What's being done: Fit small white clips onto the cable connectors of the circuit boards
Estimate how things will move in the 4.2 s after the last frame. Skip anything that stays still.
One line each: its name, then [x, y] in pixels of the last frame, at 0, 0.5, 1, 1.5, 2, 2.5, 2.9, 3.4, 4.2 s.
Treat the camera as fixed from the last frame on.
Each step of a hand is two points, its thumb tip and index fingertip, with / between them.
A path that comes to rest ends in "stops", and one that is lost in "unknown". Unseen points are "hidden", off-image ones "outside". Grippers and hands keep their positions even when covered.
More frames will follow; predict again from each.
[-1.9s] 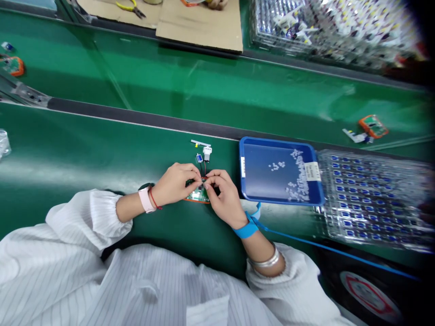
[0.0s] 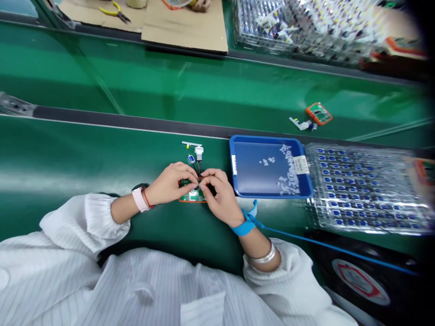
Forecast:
green circuit board in orange case: [193, 191] [192, 192] [192, 191] [195, 192] [178, 151] [174, 94] [26, 65] stops
green circuit board in orange case: hidden hidden hidden [211, 144] [211, 144] [211, 144] [209, 147] [197, 185] [193, 187]
left hand: [198, 185]/[197, 187] [195, 183]/[196, 187] [195, 183]/[196, 187] [196, 206]/[199, 178] [168, 156]/[179, 142] [181, 110]/[170, 88] [210, 159]/[210, 138] [200, 185]/[202, 179] [197, 175]/[198, 179]
right hand: [203, 185]/[201, 188] [202, 184]/[201, 189] [202, 184]/[202, 189] [220, 176]/[216, 180] [270, 164]/[269, 168] [268, 165]/[267, 168] [270, 165]/[268, 169] [207, 180]/[204, 184] [204, 177]/[202, 181]

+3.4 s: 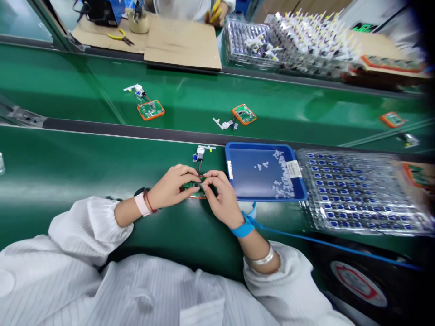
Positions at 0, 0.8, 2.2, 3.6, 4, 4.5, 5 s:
green circuit board in orange case: [195, 189] [192, 191] [193, 189] [236, 88] [201, 106] stops
green circuit board in orange case: [244, 114] [244, 114] [244, 114] [244, 114] [164, 102] [198, 155] [197, 189]
left hand: [199, 190]/[201, 184] [196, 180]/[196, 185] [200, 180]/[199, 182] [221, 110]/[214, 91] [172, 113]/[163, 92] [188, 159]/[209, 153] [183, 203]/[200, 207]
right hand: [205, 185]/[202, 189] [202, 182]/[201, 186] [212, 181]/[209, 185] [268, 165]/[266, 169] [266, 167]/[265, 170] [269, 166]/[268, 170] [220, 182]/[218, 187]

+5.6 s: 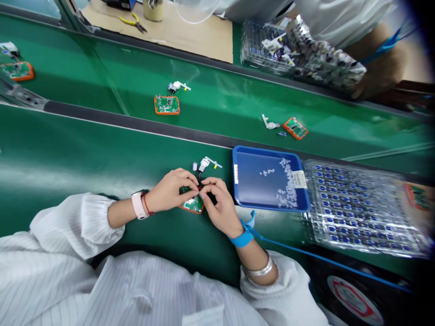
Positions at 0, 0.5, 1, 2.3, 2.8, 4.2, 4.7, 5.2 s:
green circuit board in orange case: [192, 201] [192, 201] [198, 195] [195, 198] [196, 199] [154, 74] [32, 72] [32, 72]
green circuit board in orange case: [296, 128] [296, 128] [296, 128] [296, 128] [296, 128] [296, 128] [225, 99] [229, 159]
left hand: [198, 192]/[199, 194] [195, 189]/[194, 193] [198, 212]/[203, 182] [197, 186]/[198, 191] [197, 188]/[196, 187] [160, 82]/[140, 76] [212, 112]/[194, 116] [192, 142]/[192, 135]
right hand: [202, 193]/[200, 196] [201, 192]/[198, 198] [271, 175]/[270, 179] [205, 189]/[203, 194] [206, 189]/[204, 194] [264, 171]/[262, 173] [263, 173]/[261, 176] [250, 178]/[247, 181]

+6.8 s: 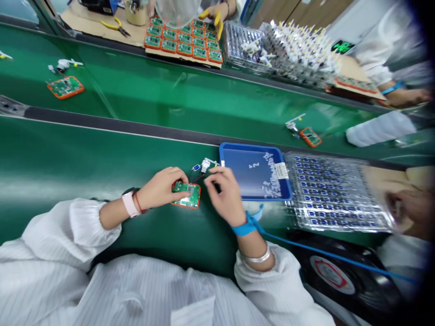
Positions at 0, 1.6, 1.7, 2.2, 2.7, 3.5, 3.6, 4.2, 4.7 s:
green circuit board in orange case: [186, 195] [186, 190] [186, 190] [186, 192] [184, 194] [194, 190] [235, 153] [165, 96] [143, 93]
green circuit board in orange case: [311, 137] [311, 137] [311, 137] [311, 137] [311, 137] [311, 137] [311, 137] [311, 137] [244, 114]
left hand: [190, 194]/[188, 185] [189, 204]/[192, 181] [189, 204]/[192, 181] [192, 194]/[192, 181] [191, 184]/[192, 187] [190, 203]/[196, 180] [202, 161]/[200, 142] [185, 110]/[181, 107] [234, 125]/[226, 125]
right hand: [212, 180]/[209, 183] [265, 168]/[264, 172] [266, 168]/[266, 171] [259, 167]/[258, 171] [195, 185]/[194, 189] [261, 162]/[260, 166] [262, 163]/[261, 166] stops

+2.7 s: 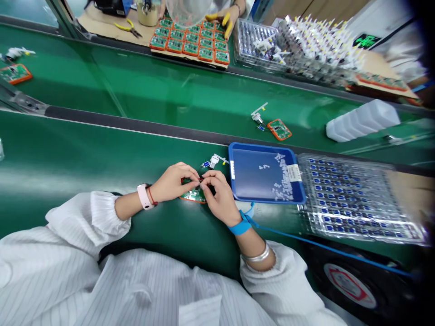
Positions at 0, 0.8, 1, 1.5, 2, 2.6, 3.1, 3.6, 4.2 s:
green circuit board in orange case: [194, 192] [198, 188] [220, 153] [168, 100] [71, 82] stops
green circuit board in orange case: [279, 129] [279, 129] [279, 129] [279, 129] [255, 114] [207, 162] [195, 190] [197, 191] [201, 188]
left hand: [199, 184]/[200, 186] [197, 202]/[204, 179] [211, 160]/[209, 141] [194, 109]/[190, 106] [244, 125]/[235, 125] [192, 156]/[193, 151] [199, 183]/[200, 184] [199, 182]/[200, 186] [198, 184]/[200, 182]
right hand: [203, 184]/[202, 189] [272, 163]/[271, 167] [273, 164]/[271, 167] [270, 167]/[269, 170] [272, 167]/[269, 170] [246, 170]/[243, 173] [205, 183]/[203, 186] [205, 184]/[203, 189] [270, 166]/[269, 169]

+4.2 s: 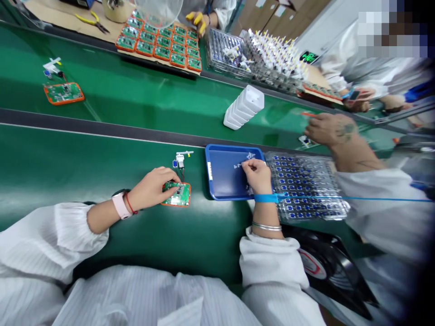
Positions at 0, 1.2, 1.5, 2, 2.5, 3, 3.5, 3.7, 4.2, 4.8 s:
green circuit board in orange case: [177, 194] [173, 197] [179, 195] [185, 77] [141, 103] [128, 100] [94, 97] stops
left hand: [178, 187]/[180, 185] [178, 184]/[178, 188] [176, 209]/[185, 185] [161, 104]/[142, 80] [138, 112]/[127, 94] [134, 107]/[128, 94] [133, 108]/[127, 94] [125, 98]/[118, 83] [121, 92]/[113, 77] [152, 120]/[150, 107]
right hand: [243, 165]/[243, 167] [185, 187]/[183, 193] [225, 170]/[223, 174] [255, 180]/[256, 181] [249, 185]/[248, 188] [245, 170]/[243, 172] [246, 172]/[242, 171] [249, 172]/[246, 171] [254, 183]/[253, 184] [252, 188]/[253, 191]

